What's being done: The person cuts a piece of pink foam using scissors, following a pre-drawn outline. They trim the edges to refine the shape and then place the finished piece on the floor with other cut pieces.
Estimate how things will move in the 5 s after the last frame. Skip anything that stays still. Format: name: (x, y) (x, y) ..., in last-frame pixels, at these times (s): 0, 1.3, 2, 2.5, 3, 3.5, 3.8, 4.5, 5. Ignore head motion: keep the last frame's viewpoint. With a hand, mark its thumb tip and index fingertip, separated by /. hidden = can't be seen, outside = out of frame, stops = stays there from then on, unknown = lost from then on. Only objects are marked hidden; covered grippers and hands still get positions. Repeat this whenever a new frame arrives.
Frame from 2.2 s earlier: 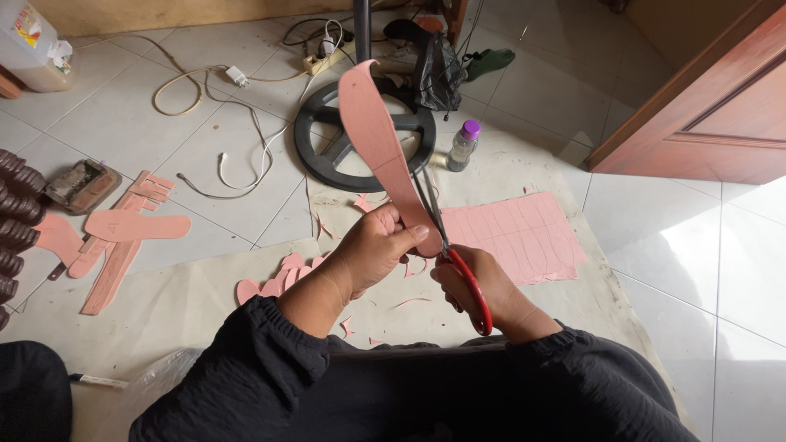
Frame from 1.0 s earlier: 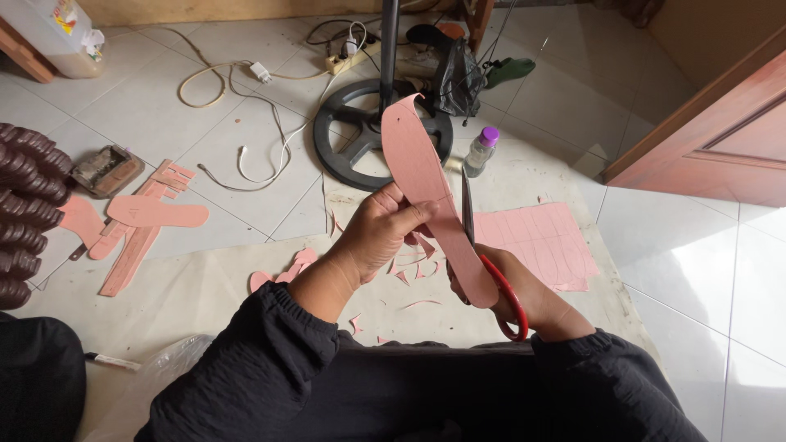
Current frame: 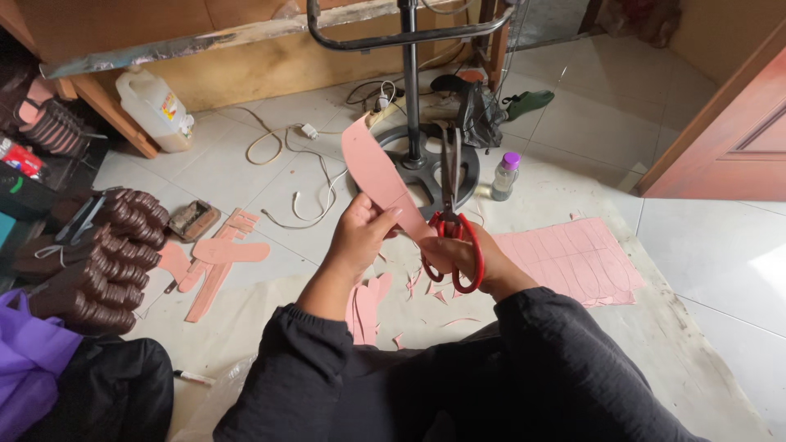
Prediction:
long rounded pink foam piece: (391, 194) (399, 172) (398, 191) (414, 205) (425, 211) (420, 211) stops
red-handled scissors: (450, 220) (453, 214) (486, 222) (476, 252) (477, 263) (474, 265) (473, 270) (472, 264) (473, 258)
left hand: (395, 210)/(392, 197) (305, 275)/(306, 263) (401, 196)/(405, 186) (413, 210)/(420, 203) (427, 218)/(427, 209) (427, 219)/(425, 207) (432, 234)/(427, 211) (429, 225)/(422, 213) (429, 223)/(426, 213)
right hand: (429, 236)/(427, 238) (426, 230)/(430, 232) (464, 258)/(457, 245) (464, 291)/(468, 284) (473, 305)/(473, 290) (468, 304)/(474, 298) (472, 309)/(472, 293) (458, 304)/(474, 299) (465, 302)/(472, 296)

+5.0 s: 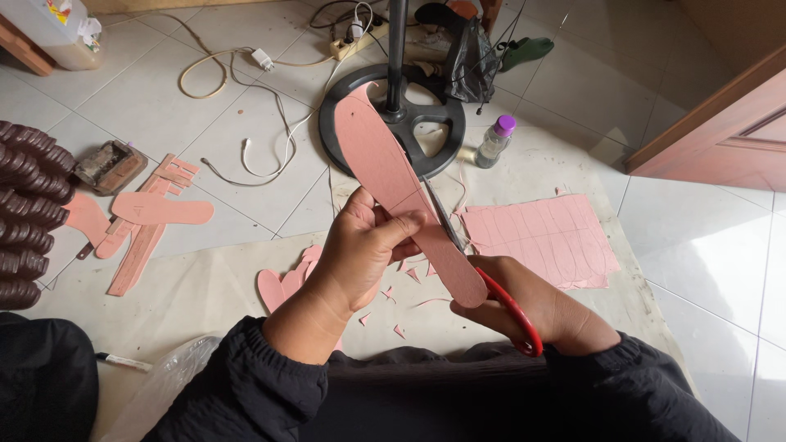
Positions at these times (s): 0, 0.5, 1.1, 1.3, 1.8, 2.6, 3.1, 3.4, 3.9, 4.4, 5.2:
long rounded pink foam piece: (405, 200) (400, 201) (401, 203) (402, 205) (396, 213) (422, 223) (417, 223) (413, 221) (437, 241) (428, 237) (425, 240)
left hand: (417, 213)/(414, 198) (415, 219)/(410, 201) (414, 218)/(413, 203) (414, 218)/(413, 204) (401, 209)/(403, 200) (418, 220)/(419, 211) (417, 218)/(416, 210) (405, 208)/(409, 203) (422, 225)/(427, 219) (418, 221)/(423, 215) (404, 207)/(411, 200)
right hand: (454, 310)/(459, 298) (457, 297)/(467, 298) (455, 298)/(469, 299) (457, 298)/(472, 300) (460, 297)/(471, 298) (466, 299)/(467, 299) (464, 303)/(468, 298) (466, 301)/(474, 301) (462, 302)/(478, 306) (454, 301)/(480, 318) (459, 305)/(480, 313)

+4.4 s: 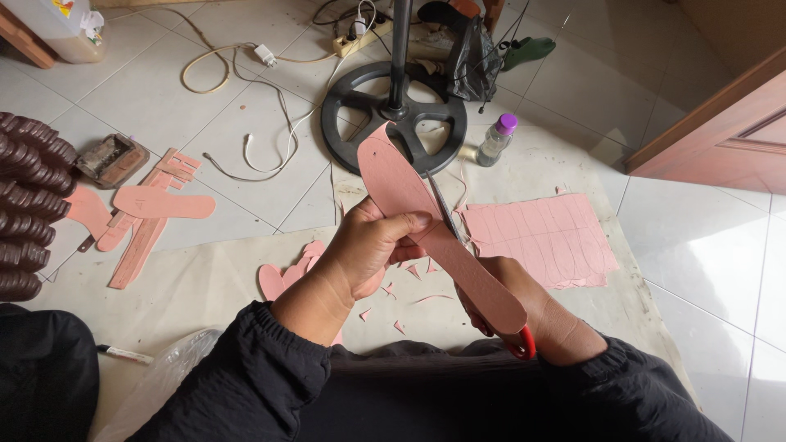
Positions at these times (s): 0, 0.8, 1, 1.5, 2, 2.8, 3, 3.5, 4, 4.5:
long rounded pink foam piece: (430, 232) (426, 234) (441, 250) (442, 250) (440, 246) (458, 263) (456, 261) (462, 271) (460, 264) (401, 276)
left hand: (420, 216)/(425, 211) (406, 202)/(413, 195) (411, 210)/(418, 205) (415, 215)/(423, 209) (415, 211)/(421, 205) (430, 223)/(441, 214) (430, 223)/(436, 214) (439, 231)/(445, 219) (434, 226)/(437, 215) (407, 212)/(420, 202)
right hand: (455, 296)/(480, 313) (459, 300)/(480, 308) (461, 295)/(483, 305) (465, 293)/(484, 303) (461, 299)/(479, 303) (457, 282)/(466, 291) (460, 282)/(470, 295) (454, 278)/(456, 275) (455, 275)/(458, 272) (453, 280)/(452, 281)

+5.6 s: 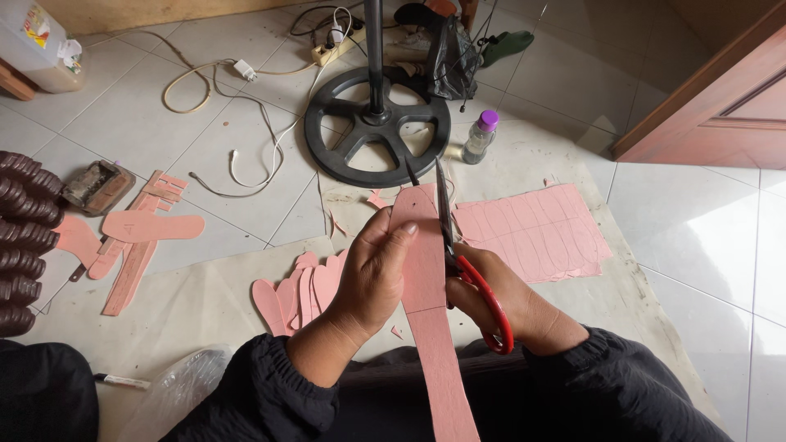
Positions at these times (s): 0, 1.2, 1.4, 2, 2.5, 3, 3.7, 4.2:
long rounded pink foam piece: (426, 311) (440, 307) (440, 307) (439, 311) (438, 323) (435, 323) (417, 335) (416, 335)
left hand: (410, 226)/(431, 226) (415, 230)/(417, 239) (414, 230)/(412, 242) (416, 232)/(418, 242) (429, 238)/(446, 226) (427, 239)/(440, 233) (424, 225)/(441, 234) (422, 224)/(440, 230)
right hand: (444, 286)/(439, 280) (449, 277)/(454, 292) (448, 274)/(460, 289) (446, 276)/(455, 290) (457, 278)/(462, 289) (457, 276)/(470, 293) (452, 287)/(461, 286) (453, 282)/(469, 297)

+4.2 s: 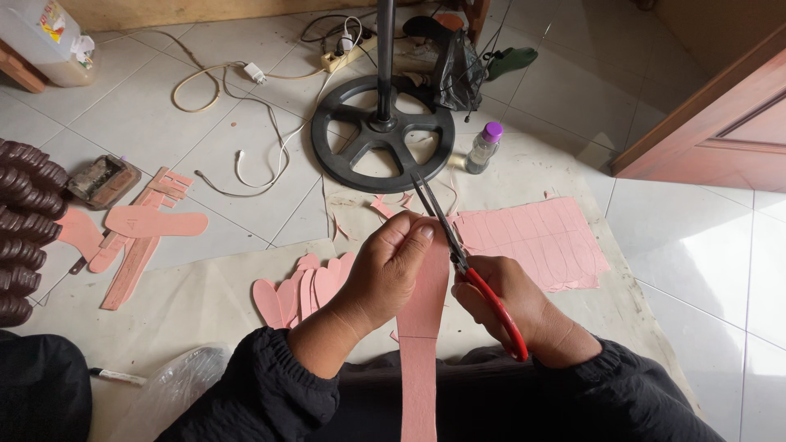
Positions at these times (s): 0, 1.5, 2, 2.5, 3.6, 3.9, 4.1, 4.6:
long rounded pink foam piece: (418, 338) (376, 323) (379, 324) (380, 324) (280, 261) (307, 316) stops
red-handled scissors: (459, 260) (466, 258) (465, 257) (463, 257) (521, 216) (514, 222) (525, 215) (609, 199)
left hand: (428, 228)/(445, 235) (429, 231)/(439, 236) (430, 232)/(439, 237) (427, 230)/(438, 233) (245, 204)/(252, 193) (295, 252)/(262, 206) (297, 249)/(289, 201) (404, 292)/(399, 272)
right hand: (455, 287)/(470, 302) (458, 287)/(472, 291) (457, 289)/(472, 291) (456, 288)/(471, 291) (506, 235)/(511, 258) (499, 239)/(503, 255) (506, 232)/(508, 247) (577, 207)/(566, 225)

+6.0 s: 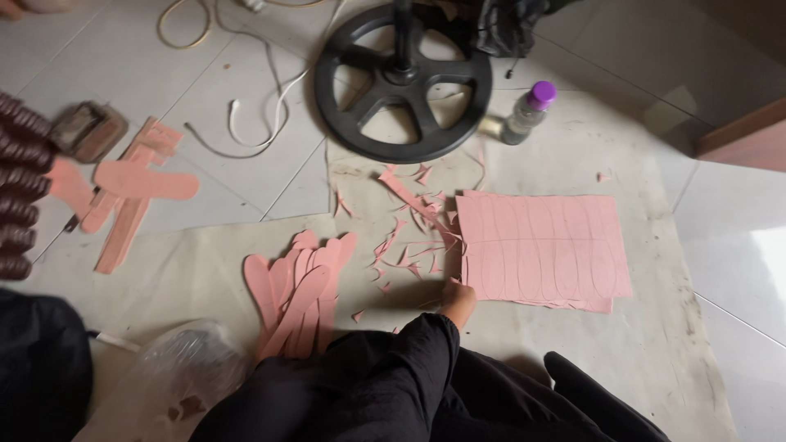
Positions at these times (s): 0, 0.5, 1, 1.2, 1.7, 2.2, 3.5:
red-handled scissors: hidden hidden outside outside outside outside (659, 202)
pink foam sheet with drawn outlines: (543, 247) (538, 242) (537, 238) (536, 237) (571, 238) (578, 195) (691, 31)
left hand: (464, 277)/(458, 276) (471, 286)/(466, 279) (477, 291)/(443, 271) (472, 286)/(438, 275) (498, 269)/(493, 267) (473, 172)/(478, 174) (426, 160)/(460, 151)

